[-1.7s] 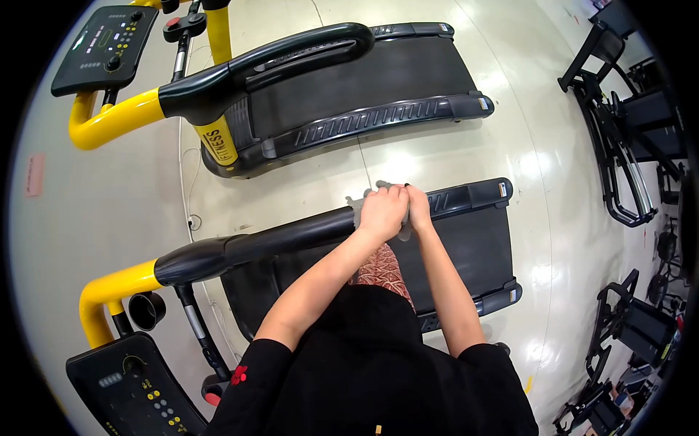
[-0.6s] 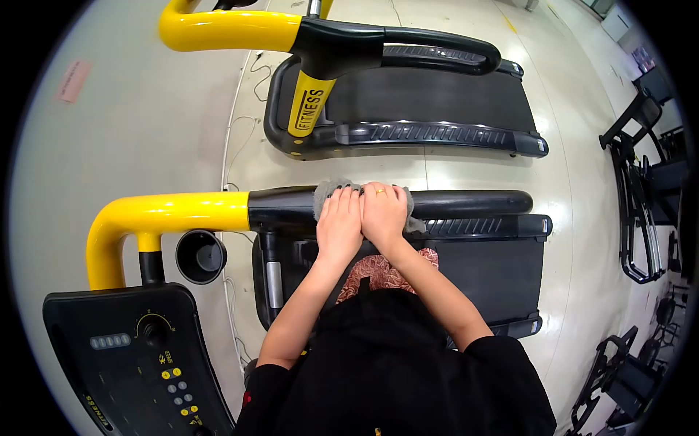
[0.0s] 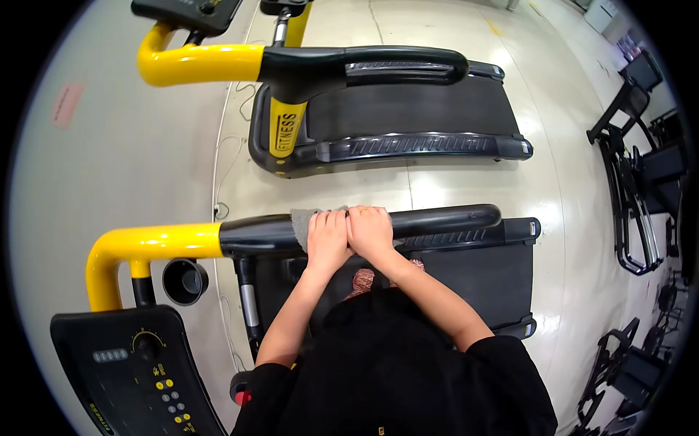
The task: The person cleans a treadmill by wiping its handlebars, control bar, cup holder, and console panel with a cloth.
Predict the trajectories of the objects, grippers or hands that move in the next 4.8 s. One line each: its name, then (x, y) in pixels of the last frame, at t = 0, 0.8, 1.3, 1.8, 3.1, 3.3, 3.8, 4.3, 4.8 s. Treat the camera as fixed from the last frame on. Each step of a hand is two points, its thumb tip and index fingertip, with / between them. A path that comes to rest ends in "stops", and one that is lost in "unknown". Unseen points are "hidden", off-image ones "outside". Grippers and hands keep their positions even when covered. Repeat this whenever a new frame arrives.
gray cleaning cloth: (328, 223) (392, 219) (447, 217) (422, 221) (153, 233) (134, 233) (85, 268) (96, 299) (100, 264)
left hand: (353, 239)/(345, 213) (414, 236)/(413, 206) (464, 232)/(468, 200) (409, 238)/(418, 205) (169, 262)/(151, 241) (153, 253)/(140, 233) (103, 253)/(89, 254) (100, 262)/(89, 268) (146, 263)/(121, 265)
right hand: (348, 218)/(353, 217) (417, 211)/(420, 211) (474, 206)/(473, 204) (426, 240)/(427, 204) (171, 248)/(161, 225) (155, 250)/(143, 230) (97, 277)/(83, 268) (104, 299)/(85, 299) (127, 258)/(107, 244)

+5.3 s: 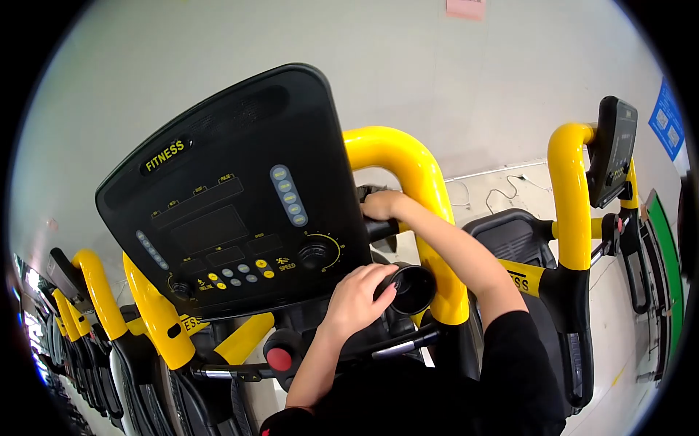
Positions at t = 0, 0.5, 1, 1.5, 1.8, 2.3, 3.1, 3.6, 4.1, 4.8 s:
gray cleaning cloth: (371, 199) (384, 204) (385, 229) (384, 215) (382, 225) (392, 237) (385, 219) (391, 238) (384, 226) (385, 229)
left hand: (393, 286)/(393, 267) (410, 283)/(415, 267) (377, 297)/(377, 278) (406, 320)/(406, 296) (403, 331)/(403, 309) (386, 335)/(384, 316) (411, 350)/(406, 332) (421, 347)/(408, 334) stops
right hand: (360, 213)/(368, 213) (380, 239)/(380, 215) (351, 209)/(359, 210) (367, 215)/(372, 208) (388, 239)/(374, 213) (383, 246)/(368, 229) (381, 229)/(370, 211) (385, 242)/(371, 213) (393, 234)/(375, 211) (348, 203)/(355, 206)

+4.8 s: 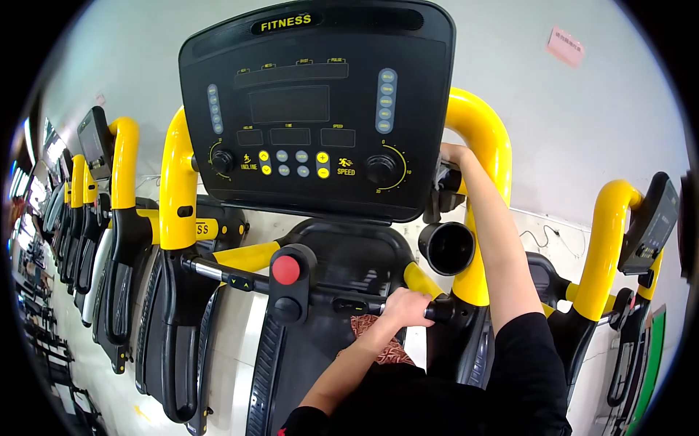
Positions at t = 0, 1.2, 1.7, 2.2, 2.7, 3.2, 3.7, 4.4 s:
gray cleaning cloth: (441, 191) (448, 229) (450, 226) (437, 240) (478, 268) (441, 251) (438, 262) (441, 247)
right hand: (419, 151)/(420, 161) (452, 249)/(454, 227) (450, 247)/(451, 229) (429, 270)/(429, 245) (485, 272)/(489, 254) (434, 274)/(442, 253) (429, 274)/(427, 260) (413, 268)/(411, 255)

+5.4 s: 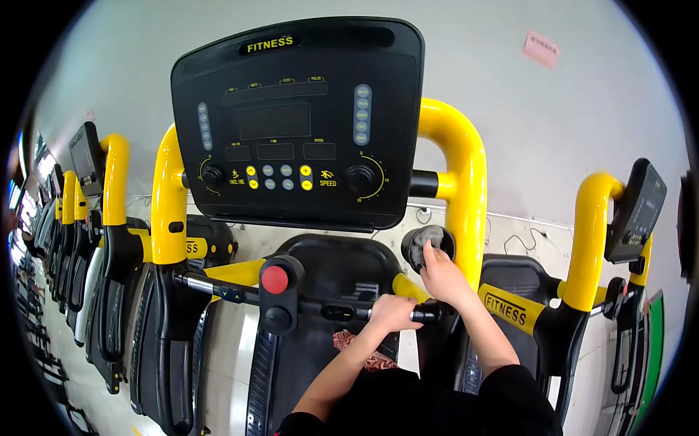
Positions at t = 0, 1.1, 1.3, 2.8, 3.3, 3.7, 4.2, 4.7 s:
right hand: (424, 268)/(426, 243) (419, 257)/(417, 255) (418, 258)/(418, 250) (444, 245)/(440, 237) (422, 255)/(417, 245) (436, 242)/(443, 234) (430, 264)/(429, 251) (423, 256)/(421, 253)

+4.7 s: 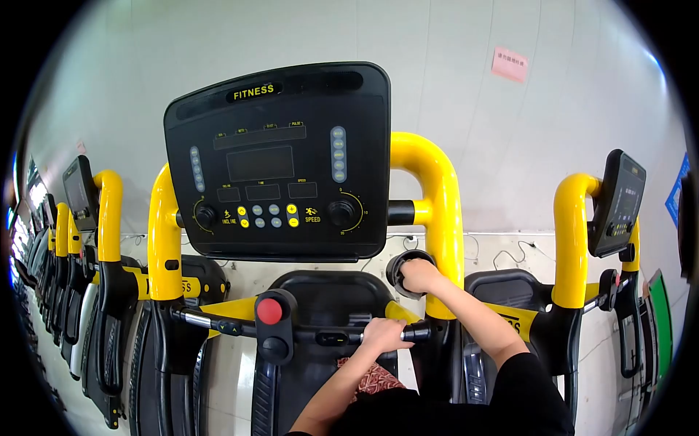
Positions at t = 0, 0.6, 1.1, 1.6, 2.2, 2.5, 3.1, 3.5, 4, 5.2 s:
gray cleaning cloth: (404, 272) (400, 275) (404, 268) (410, 271) (407, 267) (408, 274) (413, 274) (410, 275) (459, 270) (409, 273)
left hand: (410, 345)/(400, 328) (412, 346)/(401, 329) (411, 346)/(401, 327) (411, 345)/(399, 329) (410, 344)/(401, 329) (411, 344)/(401, 328) (413, 345)/(400, 330) (411, 344)/(400, 328) (411, 344)/(400, 328) (411, 329)/(407, 317)
right hand: (407, 278)/(406, 276) (409, 299)/(405, 289) (407, 285)/(401, 284) (414, 262)/(409, 252) (408, 284)/(403, 274) (408, 279)/(407, 277) (430, 308)/(412, 291) (422, 299)/(420, 295) (475, 251)/(479, 240) (412, 282)/(418, 247)

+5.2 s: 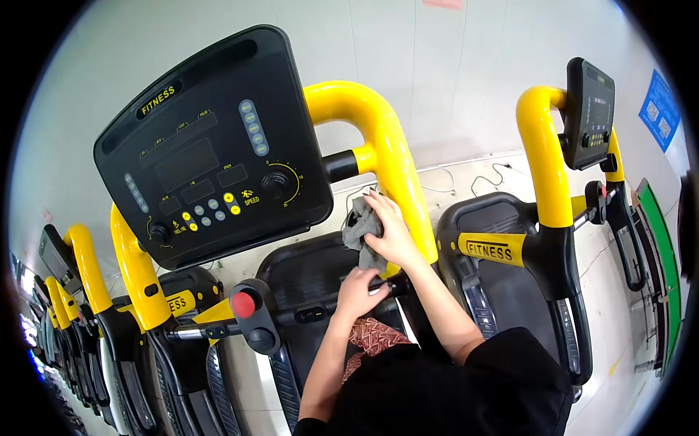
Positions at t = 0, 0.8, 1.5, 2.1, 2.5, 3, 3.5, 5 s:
gray cleaning cloth: (364, 229) (389, 221) (368, 218) (368, 214) (353, 206) (370, 218) (386, 219) (372, 221)
left hand: (385, 286)/(378, 274) (387, 230)/(377, 219) (385, 244)/(378, 229) (384, 229)/(383, 225) (384, 223)/(381, 221) (385, 237)/(383, 231) (383, 218)/(379, 206) (376, 241)/(378, 238)
right hand: (370, 237)/(366, 199) (416, 233)/(414, 222) (400, 237)/(399, 227) (439, 223)/(430, 213) (439, 222)/(431, 213) (431, 222)/(423, 212) stops

